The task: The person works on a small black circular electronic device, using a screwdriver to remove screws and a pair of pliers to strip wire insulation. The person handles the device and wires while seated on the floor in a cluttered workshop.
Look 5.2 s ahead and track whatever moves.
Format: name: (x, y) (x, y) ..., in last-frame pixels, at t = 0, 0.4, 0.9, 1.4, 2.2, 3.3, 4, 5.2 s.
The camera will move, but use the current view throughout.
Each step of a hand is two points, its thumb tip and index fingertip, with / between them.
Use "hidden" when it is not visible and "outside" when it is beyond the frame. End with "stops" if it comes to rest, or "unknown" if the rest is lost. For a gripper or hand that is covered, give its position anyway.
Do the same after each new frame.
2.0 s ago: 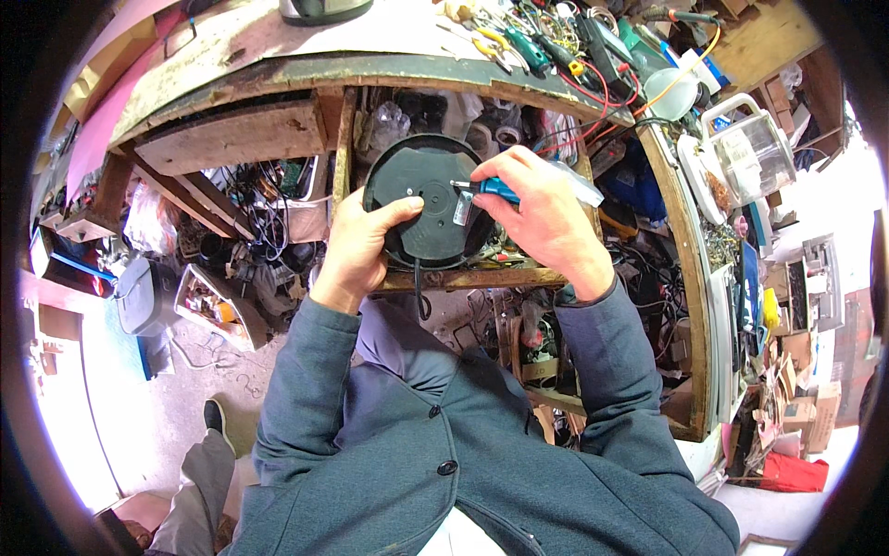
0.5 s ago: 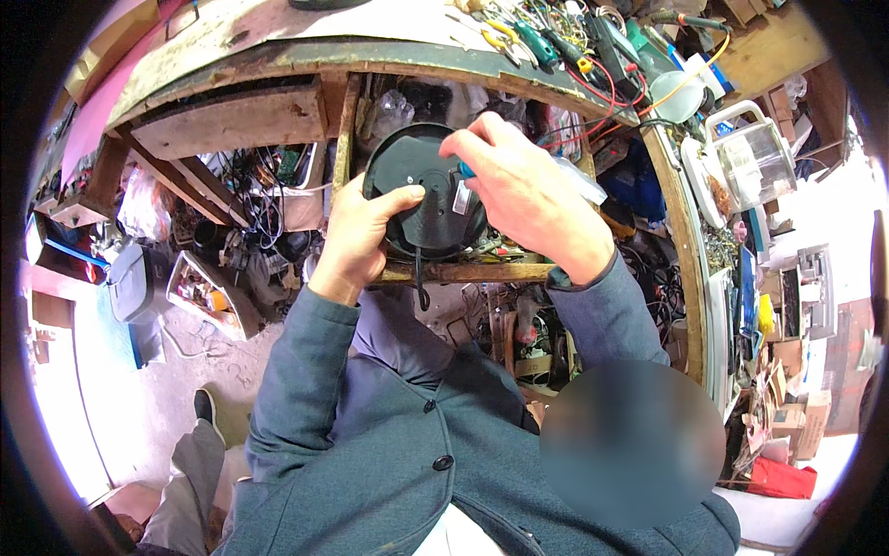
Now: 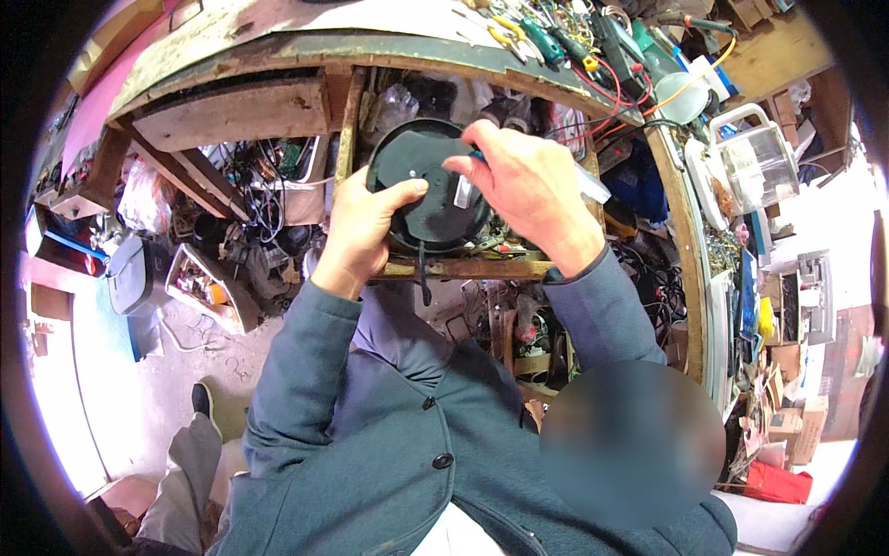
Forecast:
right hand: (461, 157)/(474, 142) (471, 162)/(466, 136) (464, 154)/(459, 131) (459, 163)/(461, 144) stops

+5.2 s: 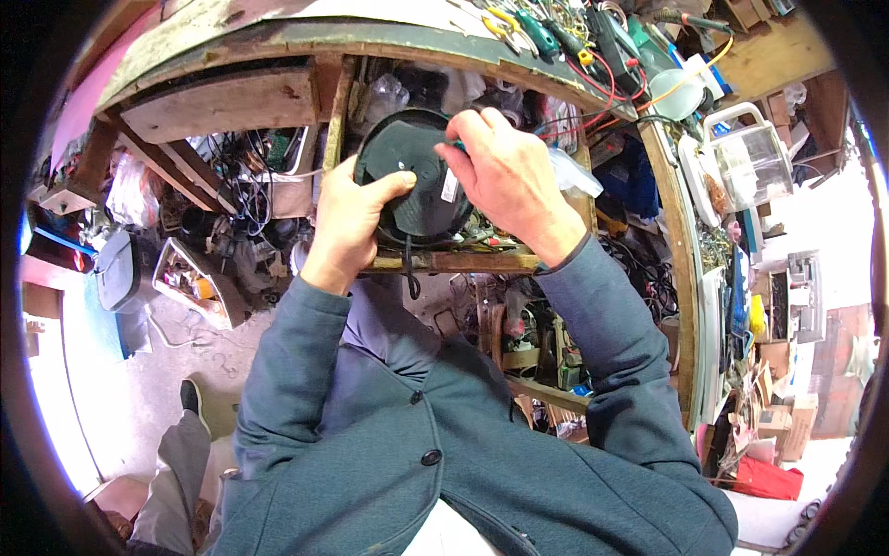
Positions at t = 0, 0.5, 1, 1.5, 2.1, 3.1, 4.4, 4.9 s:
round black kettle base: (415, 177) (412, 177) (413, 175) (413, 174) (418, 178) (235, 203) (128, 224) (164, 95)
left hand: (409, 178)/(403, 157) (408, 179)/(403, 154) (409, 178)/(403, 155) (408, 178)/(404, 151) (410, 179)/(404, 153) (249, 228)/(220, 187) (156, 261)/(180, 244) (186, 133)/(198, 158)
right hand: (450, 156)/(458, 136) (449, 156)/(456, 135) (456, 157)/(458, 138) (446, 153)/(463, 133) (448, 149)/(475, 139) (372, 266)/(381, 151) (270, 32)/(283, 35) outside

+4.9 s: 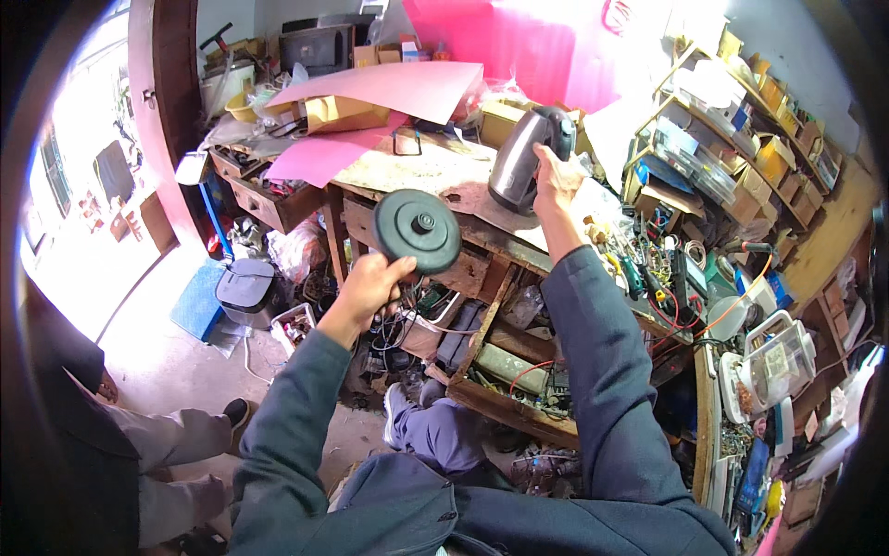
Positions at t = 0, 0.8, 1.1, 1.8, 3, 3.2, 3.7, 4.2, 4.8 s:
round black kettle base: (418, 232) (477, 224) stops
stainless steel electric kettle: (528, 158) (495, 167) (489, 167) (502, 164) (501, 212) stops
black power cord with plug: (504, 412) (504, 412) (444, 280) (410, 322) (369, 299) (386, 297) (412, 302) (420, 298) (419, 297)
black multimeter probe: hidden hidden hidden hidden hidden (554, 407) (593, 357) (579, 379) (569, 402)
left hand: (414, 260)/(411, 278) (471, 234)/(468, 241) (452, 302)/(446, 307) (382, 404)/(379, 408) (466, 403)/(472, 383) (504, 381)/(512, 364) (520, 362)/(527, 333) (514, 364)/(519, 351) (514, 364)/(520, 351)
right hand: (538, 144)/(546, 152) (521, 162)/(530, 169) (516, 160)/(524, 163) (532, 157)/(555, 143) (574, 409)/(571, 397) (561, 422)/(548, 407) (577, 365)/(582, 364) (571, 403)/(581, 397) (568, 425)/(565, 410)

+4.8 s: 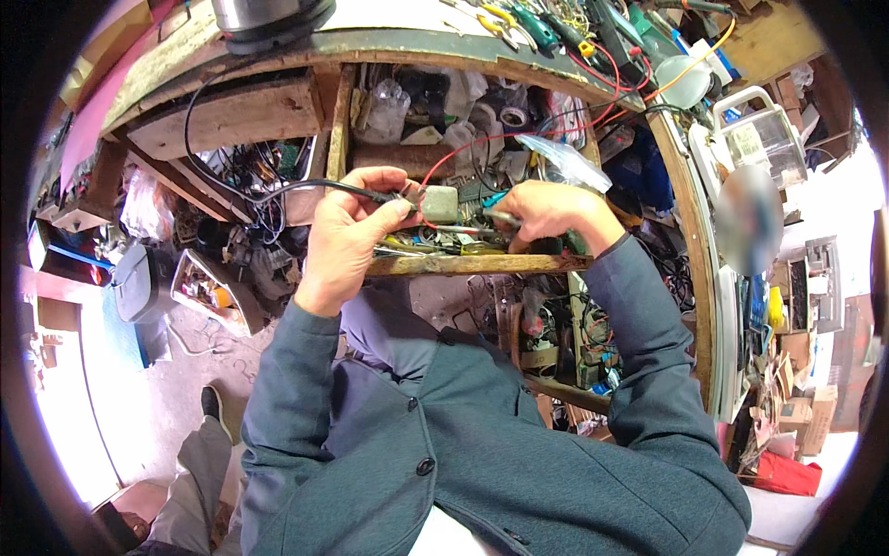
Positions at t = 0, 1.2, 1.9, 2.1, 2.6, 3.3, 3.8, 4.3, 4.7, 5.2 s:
black power cord with plug: (229, 188) (222, 189) (197, 165) (210, 167) (222, 209) (201, 183) stops
red multimeter probe: (458, 229) (497, 118) (435, 163) (451, 155) (447, 154) (419, 162) (419, 167) (416, 169) (417, 174) (432, 155)
black multimeter probe: (503, 217) (499, 142) (437, 175) (449, 169) (420, 182) (410, 188) (417, 190) stops
left hand: (401, 205)/(402, 181) (380, 199)/(385, 175) (373, 200)/(374, 166) (368, 201)/(369, 168) (371, 201)/(365, 178) (378, 191)/(373, 174) (374, 194)/(366, 180) (375, 195)/(369, 177) (374, 197)/(370, 181) (372, 189)/(367, 170)
right hand: (513, 250)/(501, 228) (492, 122)/(476, 124) (452, 154)/(436, 152) (448, 154)/(433, 152) (438, 162)/(415, 162) outside outside outside outside outside

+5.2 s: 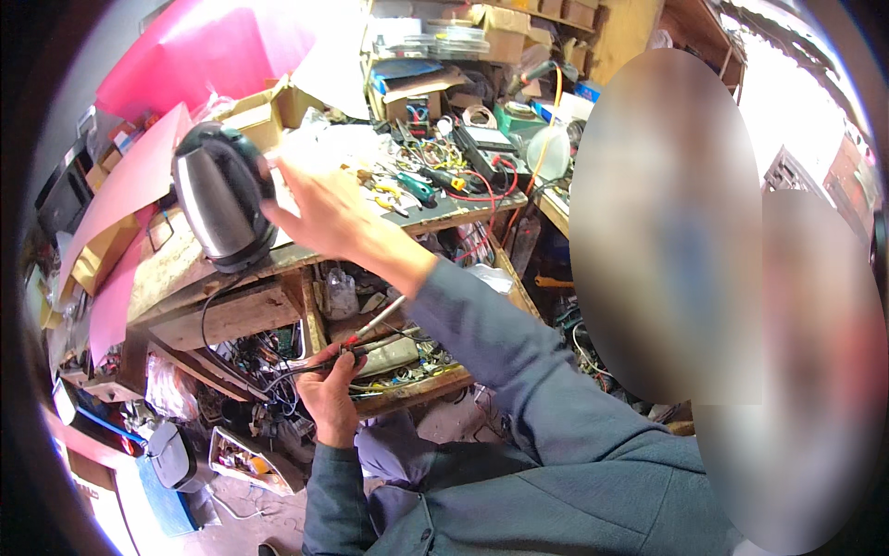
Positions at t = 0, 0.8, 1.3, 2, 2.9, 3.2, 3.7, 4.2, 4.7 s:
black power cord with plug: (229, 368) (163, 384) (201, 392) (245, 383) (268, 384) (270, 379) (243, 362) (247, 329) (247, 329)
red multimeter probe: (374, 322) (502, 108) (462, 123) hidden hidden hidden (433, 145) stops
black multimeter probe: (382, 343) (494, 120) (467, 129) hidden hidden hidden hidden hidden hidden
left hand: (348, 355)/(341, 343) (223, 410)/(206, 372) (229, 457)/(219, 442) (290, 471)/(280, 458) (326, 459)/(313, 449) (327, 458)/(315, 449) (316, 446)/(304, 438) (346, 256)/(349, 241) (353, 225)/(352, 221)
right hand: (270, 220)/(273, 177) (502, 141)/(495, 119) (462, 121)/(460, 108) (361, 199)/(358, 193) (407, 362)/(389, 363) (409, 371)/(400, 373) (371, 388)/(363, 386) (369, 397)/(359, 397) (360, 381)/(352, 380)

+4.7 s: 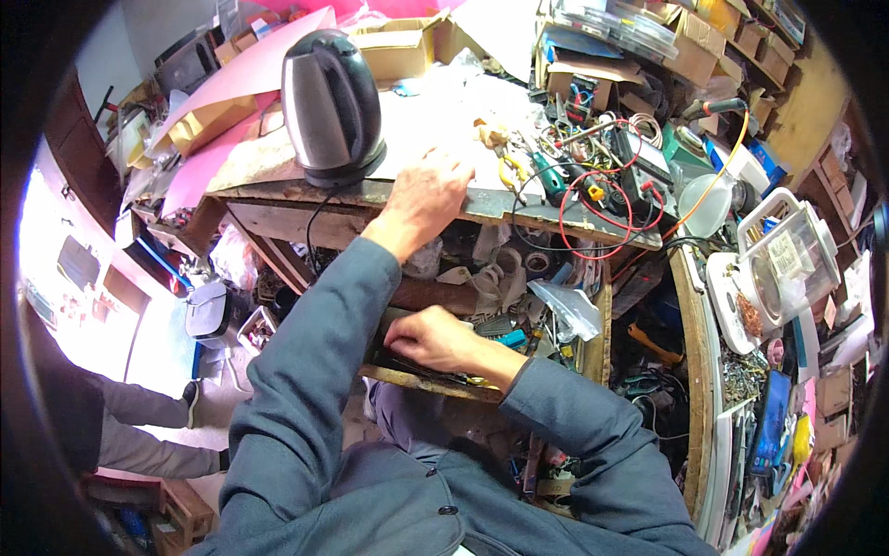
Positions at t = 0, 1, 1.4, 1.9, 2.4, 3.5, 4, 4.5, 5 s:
left hand: (461, 184)/(463, 179) (389, 319)/(389, 306) (393, 325)/(392, 318) (413, 335)/(409, 327) (417, 330)/(411, 327) stops
right hand: (397, 343)/(391, 339) (410, 307)/(405, 308) (410, 317)/(408, 319) (424, 320)/(430, 327) (426, 315)/(431, 327) (421, 316)/(429, 327) (430, 321)/(442, 329) stops

